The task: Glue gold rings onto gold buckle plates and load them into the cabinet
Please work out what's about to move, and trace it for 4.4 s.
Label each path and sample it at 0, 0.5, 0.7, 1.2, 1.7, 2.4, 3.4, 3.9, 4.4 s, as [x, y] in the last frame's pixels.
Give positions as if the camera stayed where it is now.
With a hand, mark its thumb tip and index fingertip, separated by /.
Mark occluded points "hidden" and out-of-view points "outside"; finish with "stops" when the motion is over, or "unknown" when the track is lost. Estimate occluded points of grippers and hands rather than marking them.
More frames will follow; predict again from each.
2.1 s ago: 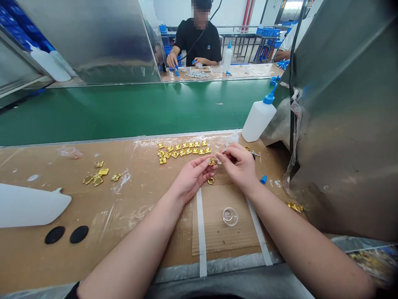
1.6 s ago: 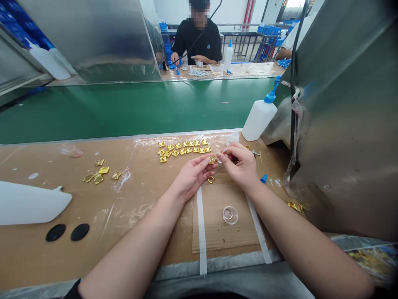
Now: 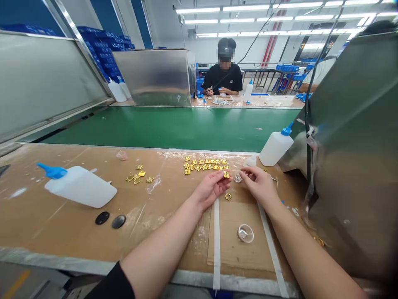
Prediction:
gold square buckle plate: [226, 174] [217, 167] [217, 167] [223, 174] [225, 178] [227, 180] [226, 175] [233, 176] [234, 177]
gold ring: [228, 197] [227, 196] [226, 195] [242, 185] [241, 186] [242, 187] [245, 176] [241, 177] [239, 177]
left hand: [226, 173]/[227, 173] [215, 164]/[216, 164] [216, 165]/[217, 164] [222, 173]/[225, 168] [224, 177]/[229, 171] [226, 179]/[230, 174] [225, 174]/[228, 170] [232, 176]/[233, 170] [234, 177]/[234, 171]
right hand: [240, 173]/[240, 172] [227, 198]/[233, 198] [225, 197]/[230, 198] [238, 189]/[241, 187] [239, 190]/[239, 184] [242, 186]/[240, 181] [247, 179]/[247, 183] [244, 175]/[241, 185] [242, 175]/[239, 183]

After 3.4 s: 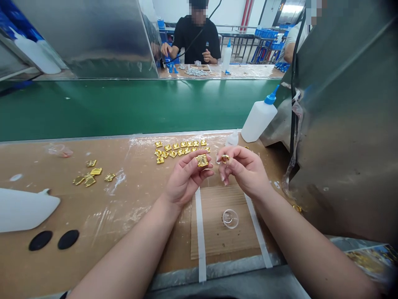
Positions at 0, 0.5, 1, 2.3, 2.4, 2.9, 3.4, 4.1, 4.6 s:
gold square buckle plate: [202, 160] [212, 160] [213, 160] [212, 161] [212, 161] [213, 159] [213, 159] [210, 162] [209, 163]
gold ring: [225, 159] [220, 160] [219, 160] [216, 162] [216, 162] [217, 160] [216, 162] [210, 167] [212, 169]
left hand: [200, 160]/[204, 153] [210, 160]/[211, 152] [213, 161]/[212, 153] [214, 166]/[212, 155] [214, 166]/[211, 156] [214, 165]/[213, 155] [213, 168]/[213, 157] [212, 169]/[212, 159] [215, 168]/[211, 162]
right hand: [227, 162]/[229, 166] [224, 157]/[222, 169] [221, 157]/[219, 166] [218, 159]/[218, 169] [217, 160]/[217, 170] [218, 159]/[218, 168] [216, 162]/[220, 165] [212, 168]/[217, 170] [210, 173]/[216, 170]

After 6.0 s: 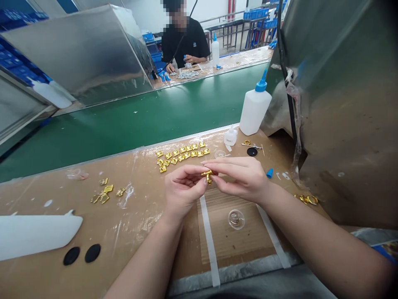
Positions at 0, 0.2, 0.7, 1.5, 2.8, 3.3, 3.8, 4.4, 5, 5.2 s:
gold square buckle plate: [207, 173] [207, 174] [207, 174] [205, 168] [200, 168] [204, 168] stops
gold ring: [209, 179] [210, 180] [210, 180] [209, 172] [203, 172] [207, 173] stops
right hand: [214, 178]/[202, 170] [215, 178]/[206, 170] [213, 177]/[207, 171] [213, 171]/[201, 166] [203, 173]/[200, 164] [208, 175]/[200, 166] [214, 173]/[200, 165] stops

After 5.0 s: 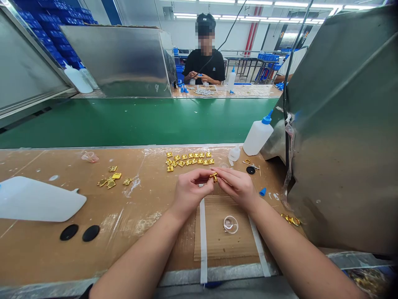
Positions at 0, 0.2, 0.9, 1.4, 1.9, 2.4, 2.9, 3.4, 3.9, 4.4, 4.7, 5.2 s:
left hand: [212, 181]/[216, 174] [212, 180]/[216, 174] [212, 180]/[216, 174] [212, 180]/[216, 174] [212, 180]/[216, 174] [211, 180]/[216, 174] [215, 179]/[214, 173] [214, 177]/[208, 172] [214, 172]/[210, 168] [213, 179]/[214, 173] [213, 178]/[215, 175] [212, 178]/[214, 177]
right hand: [219, 179]/[211, 169] [220, 179]/[210, 169] [220, 179]/[210, 169] [220, 179]/[210, 170] [219, 179]/[210, 170] [219, 179]/[210, 169] [219, 178]/[212, 170] [215, 183]/[211, 170] [218, 176]/[216, 172] [216, 173]/[213, 173] [215, 176]/[211, 177] [213, 176]/[211, 178]

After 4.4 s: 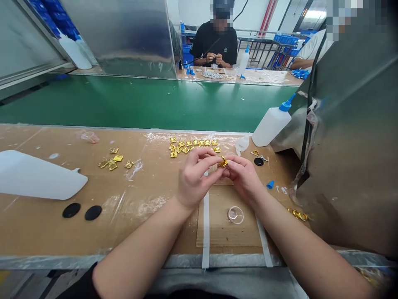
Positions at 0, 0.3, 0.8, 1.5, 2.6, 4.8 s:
gold square buckle plate: [224, 161] [222, 162] [221, 162] [208, 162] hidden hidden
gold ring: [225, 164] [223, 166] [221, 166] [208, 164] hidden hidden
left hand: [221, 167]/[224, 161] [222, 167]/[225, 164] [219, 166]/[223, 165] [204, 164]/[205, 162] [146, 155]/[142, 152] unknown
right hand: [225, 162]/[221, 161] [223, 164]/[219, 165] [222, 164]/[217, 166] [227, 159]/[218, 164] [234, 154]/[228, 160] outside

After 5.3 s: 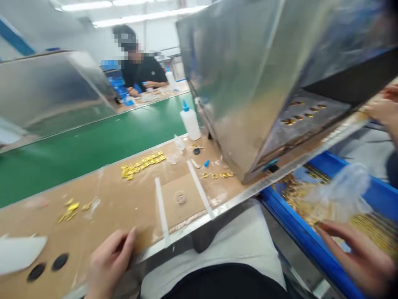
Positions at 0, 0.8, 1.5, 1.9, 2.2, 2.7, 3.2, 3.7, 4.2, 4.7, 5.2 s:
thin wooden glue stick: hidden [161, 141] [173, 158] [169, 158] [169, 159] [168, 159] [166, 154] [163, 161] [165, 159] stops
gold square buckle plate: [318, 225] [140, 155] [154, 159] [154, 160] [155, 160] [161, 164] [162, 164] [166, 167] stops
left hand: [130, 235]/[132, 244] [142, 160]/[143, 160] [156, 161]/[155, 156] [159, 162]/[155, 159] [160, 162]/[156, 158] [164, 164]/[163, 162] [165, 166]/[165, 163] [169, 169]/[168, 164] stops
right hand: [318, 233]/[318, 226] [158, 148]/[163, 153] [173, 161]/[173, 158] [171, 161]/[170, 160] [170, 159]/[169, 160] [170, 155]/[174, 157] [169, 147]/[175, 151] [163, 156]/[170, 160] [161, 160]/[168, 162] stops

